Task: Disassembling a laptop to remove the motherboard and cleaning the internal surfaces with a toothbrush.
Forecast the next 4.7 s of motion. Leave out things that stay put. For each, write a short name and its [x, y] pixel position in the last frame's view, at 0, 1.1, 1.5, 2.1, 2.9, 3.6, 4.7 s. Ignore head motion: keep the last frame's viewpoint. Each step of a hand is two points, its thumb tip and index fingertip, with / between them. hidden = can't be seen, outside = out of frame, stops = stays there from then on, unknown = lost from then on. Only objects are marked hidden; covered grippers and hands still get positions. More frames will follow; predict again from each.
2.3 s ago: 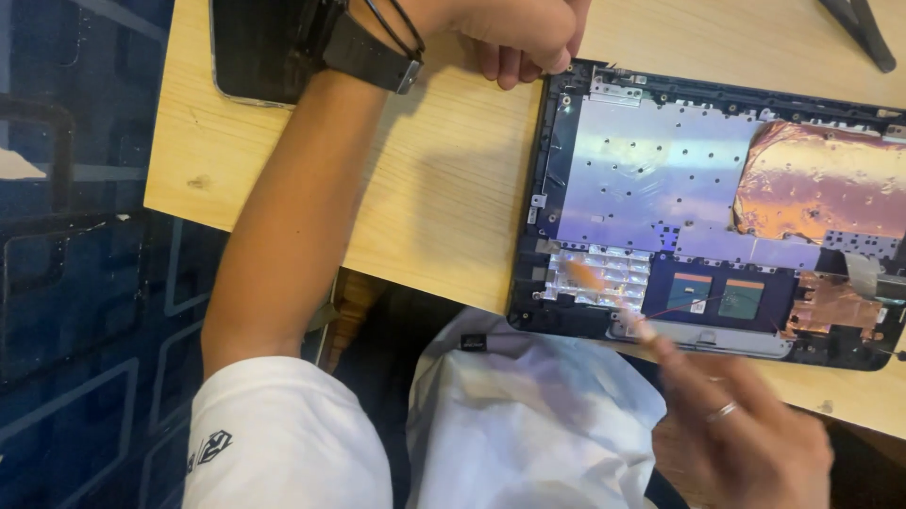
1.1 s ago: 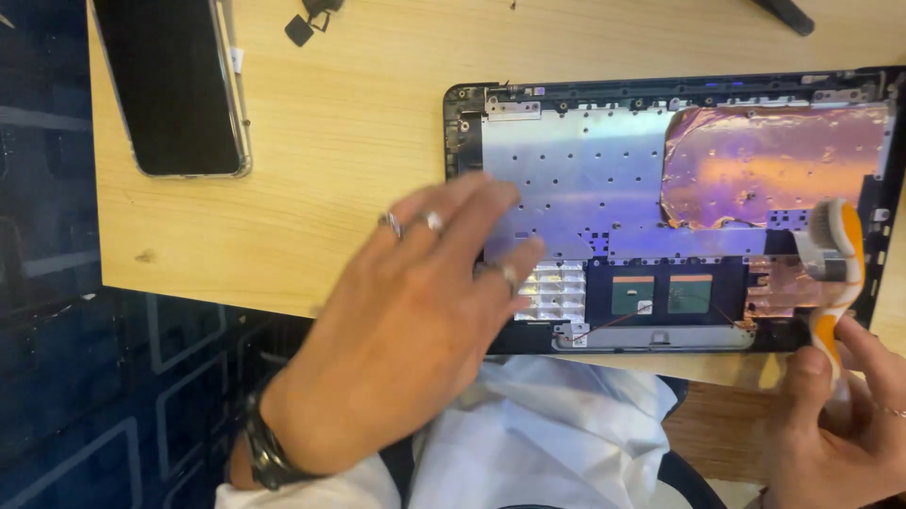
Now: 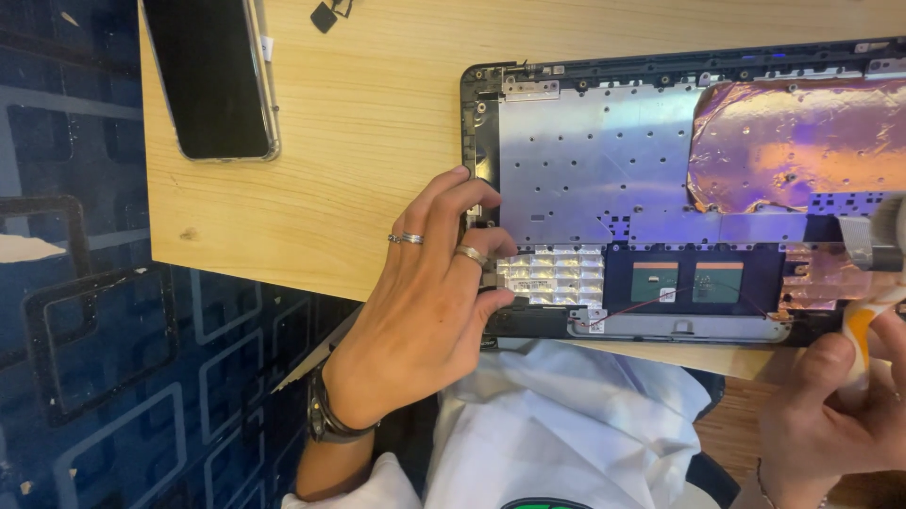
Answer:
orange and white toothbrush: [864, 311] [869, 304] [865, 300] [859, 301] [843, 304] [840, 307] outside
left hand: [506, 290]/[492, 262] [493, 290]/[504, 258] [500, 294]/[505, 241] [494, 302]/[502, 260] [540, 322]/[547, 251] [578, 315]/[606, 248] unknown
right hand: [847, 335]/[885, 319] [844, 333]/[879, 311] [844, 334]/[884, 312] [828, 337]/[871, 310] [823, 336]/[867, 311] [835, 331]/[862, 313] [894, 373]/outside

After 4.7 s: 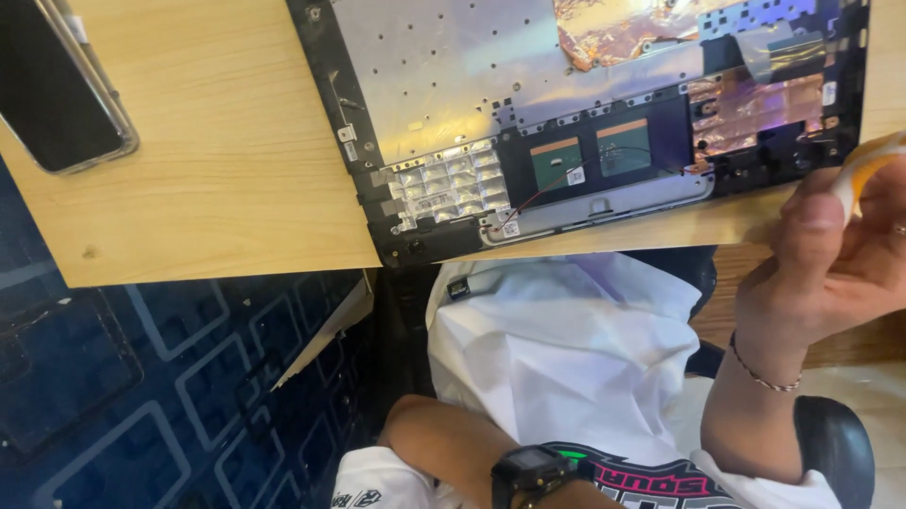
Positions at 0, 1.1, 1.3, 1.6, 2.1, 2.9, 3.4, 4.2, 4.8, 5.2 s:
orange and white toothbrush: [866, 156] [835, 171] [840, 174] [837, 168] [833, 160] [615, 171] [636, 135] [462, 120] [441, 21] [506, 63]
laptop top case with metal plate and copper foil: [580, 78] [580, 78] [580, 78] [580, 78] [580, 78] [572, 60] [578, 65] [599, 65] [583, 66] [587, 67]
right hand: [819, 202]/[861, 170] [801, 207]/[825, 186] [800, 201]/[788, 209] [791, 193]/[826, 148] [795, 194]/[811, 183] [686, 199]/[651, 161] [653, 216]/[639, 150] [543, 130]/[462, 126] [494, 65]/[467, 66] [592, 15]/[523, 25]

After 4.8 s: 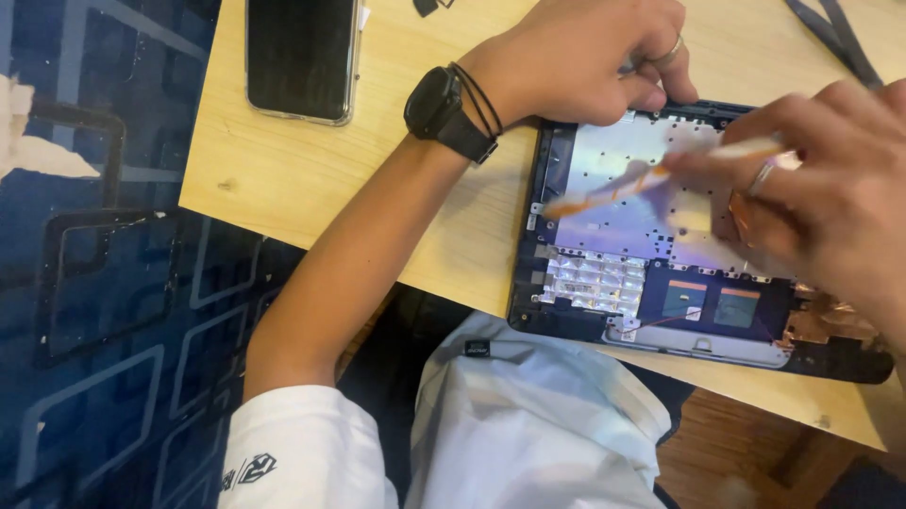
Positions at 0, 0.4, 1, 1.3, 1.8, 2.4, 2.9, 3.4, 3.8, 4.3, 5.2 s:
orange and white toothbrush: [668, 168] [689, 216] [784, 228] [690, 289] [772, 290] [716, 320] [731, 295] [789, 290] [790, 291] [796, 292] outside
left hand: [656, 104]/[674, 105] [655, 102]/[685, 107] [653, 106]/[683, 104] [655, 104]/[686, 102] [666, 101]/[692, 100] [665, 95]/[694, 100] [715, 217]/[782, 216] [741, 251]/[768, 225] [723, 240]/[789, 210] [733, 240]/[756, 222] outside
right hand: [696, 217]/[669, 206] [778, 217]/[725, 199] [819, 319]/[782, 247] [754, 370]/[726, 302] [800, 364]/[793, 309] [772, 385]/[781, 336] [784, 382]/[783, 308] [822, 353]/[818, 314] [823, 355]/[820, 319] [830, 363]/[830, 325] outside

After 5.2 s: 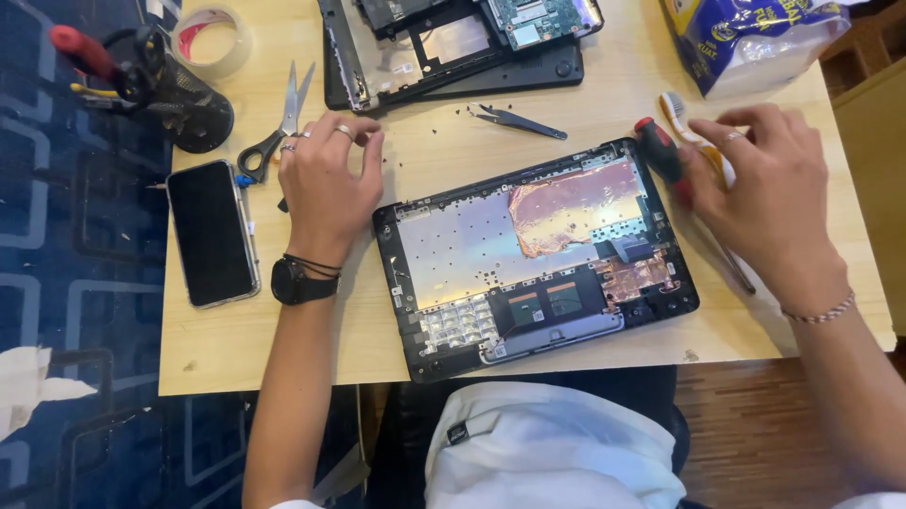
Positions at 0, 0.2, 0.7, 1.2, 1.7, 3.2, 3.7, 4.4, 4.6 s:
laptop top case with metal plate and copper foil: [532, 257] [532, 257] [532, 257] [532, 257] [532, 257] [532, 257] [521, 278] [523, 271] [522, 269]
green laptop motherboard: [539, 14] [539, 14] outside [584, 16] [669, 229] [632, 217] [632, 211] stops
black laptop bottom chassis: [450, 28] [450, 28] [439, 14] [443, 31] [424, 62] [432, 94] stops
left hand: [377, 135]/[375, 134] [344, 100]/[337, 86] [376, 69]/[348, 55] [353, 59]/[343, 47] [332, 52]/[333, 58] [601, 242]/[594, 231] [597, 241]/[578, 222] [604, 245]/[589, 219] [600, 250]/[586, 226]
right hand: [685, 148]/[693, 123] [607, 97]/[615, 68] [492, 41]/outside [587, 27]/outside [652, 291]/[713, 239] [654, 271]/[661, 253] [649, 270]/[654, 250] [637, 273]/[654, 235] [638, 270]/[653, 235]

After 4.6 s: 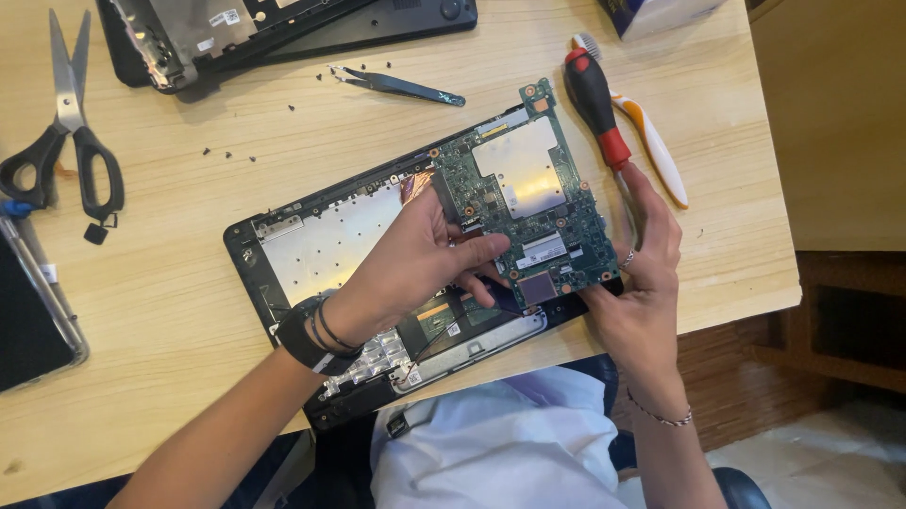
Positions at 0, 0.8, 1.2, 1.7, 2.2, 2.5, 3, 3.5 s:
red and black screwdriver: [616, 153] [616, 153] [616, 153] [616, 153] [586, 160] [595, 156] [585, 167] [588, 163]
left hand: [506, 242]/[493, 210] [511, 255]/[454, 192] [514, 242]/[460, 195] [507, 248]/[458, 205] [505, 248]/[460, 212] [505, 245]/[464, 206] [515, 245]/[472, 207] [516, 247]/[451, 176]
right hand: [552, 262]/[565, 221] [561, 256]/[565, 214] [564, 252]/[562, 216] [561, 262]/[565, 217] [561, 288]/[582, 212] [568, 277]/[582, 228] [574, 235]/[565, 241] [569, 242]/[568, 246]

